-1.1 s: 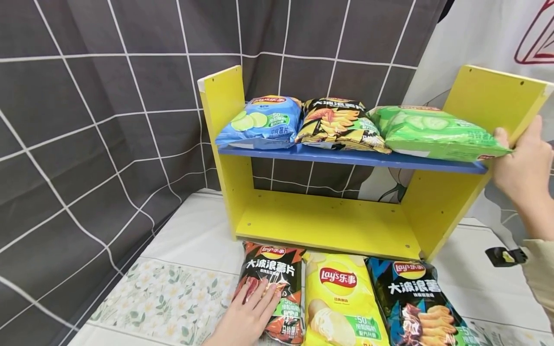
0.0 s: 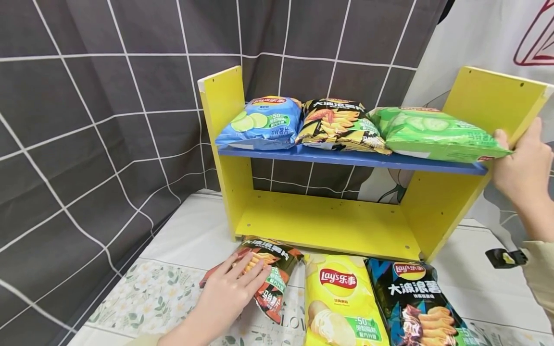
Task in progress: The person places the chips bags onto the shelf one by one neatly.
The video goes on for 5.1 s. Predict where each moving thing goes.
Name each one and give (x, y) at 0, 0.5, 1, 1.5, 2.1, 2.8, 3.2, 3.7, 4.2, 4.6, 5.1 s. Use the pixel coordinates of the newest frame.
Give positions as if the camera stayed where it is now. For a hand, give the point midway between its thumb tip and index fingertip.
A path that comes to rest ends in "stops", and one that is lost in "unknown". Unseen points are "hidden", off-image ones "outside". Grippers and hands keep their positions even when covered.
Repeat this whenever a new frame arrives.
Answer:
red and black chips bag: (255, 273) (259, 246) (260, 237) (261, 230) (263, 221) (266, 215) stops
left hand: (264, 276) (265, 249) (263, 239) (267, 236) (271, 230) (277, 230) (277, 229) (278, 230) (286, 237) (316, 257) (350, 311)

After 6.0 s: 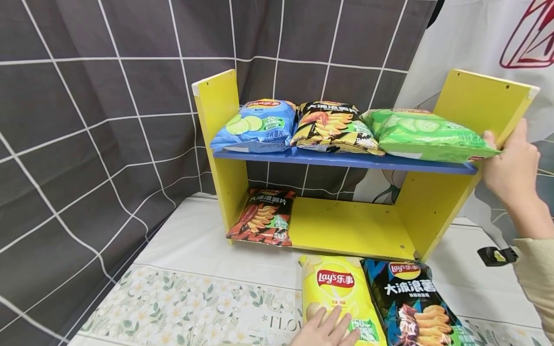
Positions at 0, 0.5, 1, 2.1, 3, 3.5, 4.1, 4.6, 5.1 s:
yellow Lay's chips bag: (339, 306) (340, 303) (338, 296) (342, 288) (332, 246) (330, 243) (328, 234) (324, 227) (322, 222)
left hand: outside outside (360, 337) (353, 291) (344, 248) (338, 258) (339, 261) (341, 255) (338, 248)

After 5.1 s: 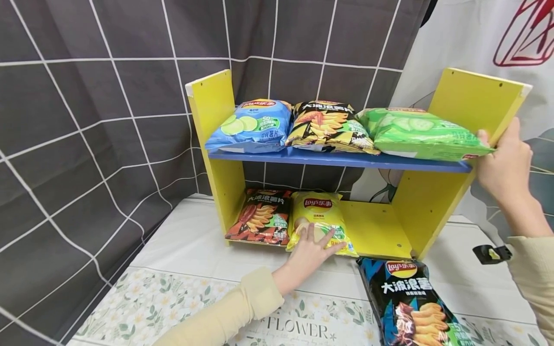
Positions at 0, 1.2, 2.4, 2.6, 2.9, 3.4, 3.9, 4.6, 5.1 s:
left hand: (335, 247) (344, 252) (421, 321) (430, 333) outside outside outside (431, 342) (436, 338)

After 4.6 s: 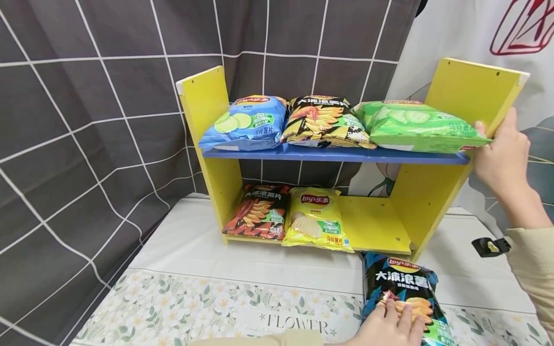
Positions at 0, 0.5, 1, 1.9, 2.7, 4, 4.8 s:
blue and black chips bag: (403, 301) (408, 295) (417, 304) (402, 250) (397, 229) (388, 226) hidden
left hand: (431, 336) (435, 333) (439, 315) (409, 247) (409, 227) (397, 250) unknown

